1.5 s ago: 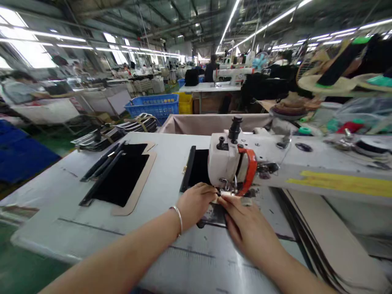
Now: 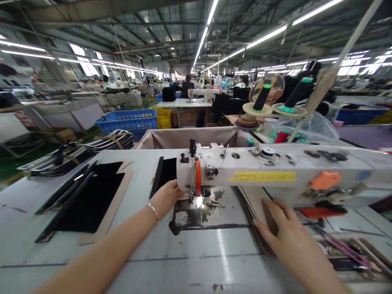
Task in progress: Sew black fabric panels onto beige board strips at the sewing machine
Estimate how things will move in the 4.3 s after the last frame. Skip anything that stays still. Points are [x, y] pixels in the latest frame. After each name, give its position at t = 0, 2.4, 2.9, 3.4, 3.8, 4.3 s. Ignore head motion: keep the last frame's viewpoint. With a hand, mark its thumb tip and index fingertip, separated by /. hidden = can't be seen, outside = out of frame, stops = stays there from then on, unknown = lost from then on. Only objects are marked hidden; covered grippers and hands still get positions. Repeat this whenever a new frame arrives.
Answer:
beige board strip: hidden hidden hidden [332, 260] [266, 209] [263, 210]
right hand: [259, 217]/[267, 202] outside unknown

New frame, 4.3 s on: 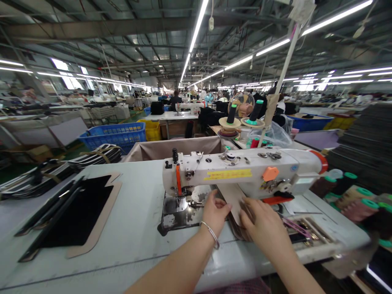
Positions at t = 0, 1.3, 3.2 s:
beige board strip: [236, 204] [182, 245] [185, 240]
left hand: [230, 205]/[222, 193] [169, 221]/[178, 214] [99, 238]/[100, 225]
right hand: [246, 210]/[245, 201] [195, 217]/[184, 214] [195, 220]/[185, 214]

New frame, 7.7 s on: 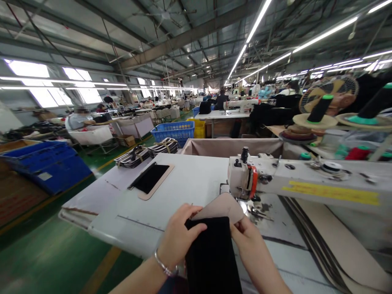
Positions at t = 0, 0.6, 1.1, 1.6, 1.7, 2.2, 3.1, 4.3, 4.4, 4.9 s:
black fabric panel with zipper: [211, 257] [173, 211] [173, 211] [179, 212] [176, 208] stops
beige board strip: [224, 214] [254, 272] [262, 274] [255, 276] [249, 271] [247, 258] [249, 259] [226, 240] [231, 258] [249, 260]
left hand: [201, 223]/[202, 210] [166, 183]/[165, 183] [236, 246]/[236, 249] [187, 197]/[191, 190] [180, 196]/[189, 177] [229, 236]/[235, 218] [232, 239]/[243, 234] [222, 266]/[222, 225] outside/[225, 240] [234, 256]/[239, 228]
right hand: [224, 217]/[219, 208] [270, 251]/[263, 253] [266, 250]/[267, 260] [252, 240]/[251, 250] [247, 232]/[246, 235] [260, 235]/[242, 225] [265, 241]/[248, 233] [267, 241]/[248, 224] [262, 241]/[244, 226] [256, 227]/[243, 219]

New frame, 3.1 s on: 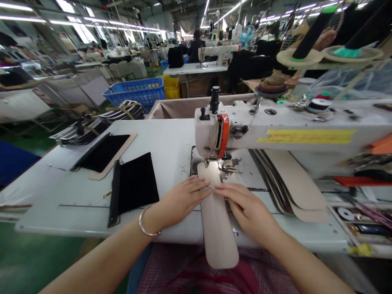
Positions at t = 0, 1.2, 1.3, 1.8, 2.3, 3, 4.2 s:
black fabric panel with zipper: [134, 185] [134, 185] [134, 185] [134, 185] [134, 185] [134, 185] [187, 212]
beige board strip: [216, 215] [195, 202] [200, 217] [216, 214] [215, 211] [214, 211] [219, 209]
left hand: [201, 200]/[213, 193] [192, 223]/[192, 189] [201, 247]/[195, 201] [203, 214]/[209, 188] [200, 198]/[209, 180] [198, 196]/[210, 178] [196, 172]/[196, 172]
right hand: [232, 196]/[217, 192] [234, 195]/[218, 183] [229, 195]/[214, 185] [225, 184]/[213, 179] [226, 183]/[215, 179] [226, 182]/[215, 177] [216, 186]/[210, 175]

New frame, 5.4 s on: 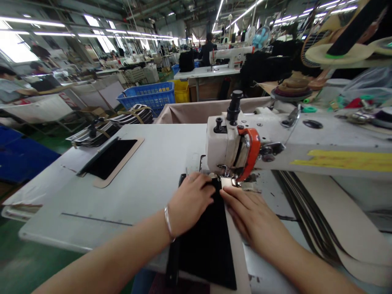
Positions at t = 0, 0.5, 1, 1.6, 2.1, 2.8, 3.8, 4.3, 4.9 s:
black fabric panel with zipper: [205, 237] [203, 226] [201, 239] [200, 236] [203, 239] [200, 238] [200, 235] [202, 218] [201, 223]
beige board strip: [236, 241] [236, 251] [236, 249] [233, 237] [236, 246] [234, 239] [234, 242] [233, 237] [231, 228]
left hand: [216, 206]/[217, 200] outside/[224, 281] [212, 203]/[218, 191] [213, 199]/[217, 185] [216, 201]/[218, 186] [217, 206]/[217, 186] [216, 202]/[218, 183] [219, 288]/[228, 279] [220, 233]/[228, 210]
right hand: [233, 212]/[222, 195] [233, 229]/[223, 208] [233, 230]/[223, 209] [233, 231]/[222, 208] [233, 230]/[223, 209] [233, 229]/[222, 208] [231, 224]/[222, 205] [244, 256]/[231, 242] [239, 269]/[227, 256]

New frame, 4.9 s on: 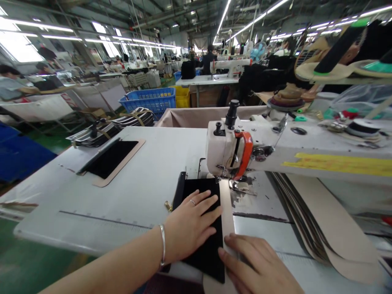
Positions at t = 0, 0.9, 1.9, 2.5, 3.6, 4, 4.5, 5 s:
black fabric panel with zipper: [199, 222] [199, 195] [198, 190] [198, 176] [198, 162] [198, 159] stops
beige board strip: [228, 227] [226, 207] [225, 200] [224, 188] [223, 185] stops
left hand: [217, 232]/[225, 210] [219, 236]/[221, 214] [213, 232]/[218, 232] [213, 210]/[217, 211] [212, 192]/[215, 195] [211, 187]/[215, 188] [211, 185]/[216, 186] [209, 183]/[215, 187]
right hand: [235, 266]/[223, 254] [234, 238]/[221, 227] [237, 236]/[222, 229] [232, 217]/[220, 211] [229, 212]/[219, 197] [227, 211]/[219, 193] [226, 210]/[220, 191] [224, 210]/[220, 189]

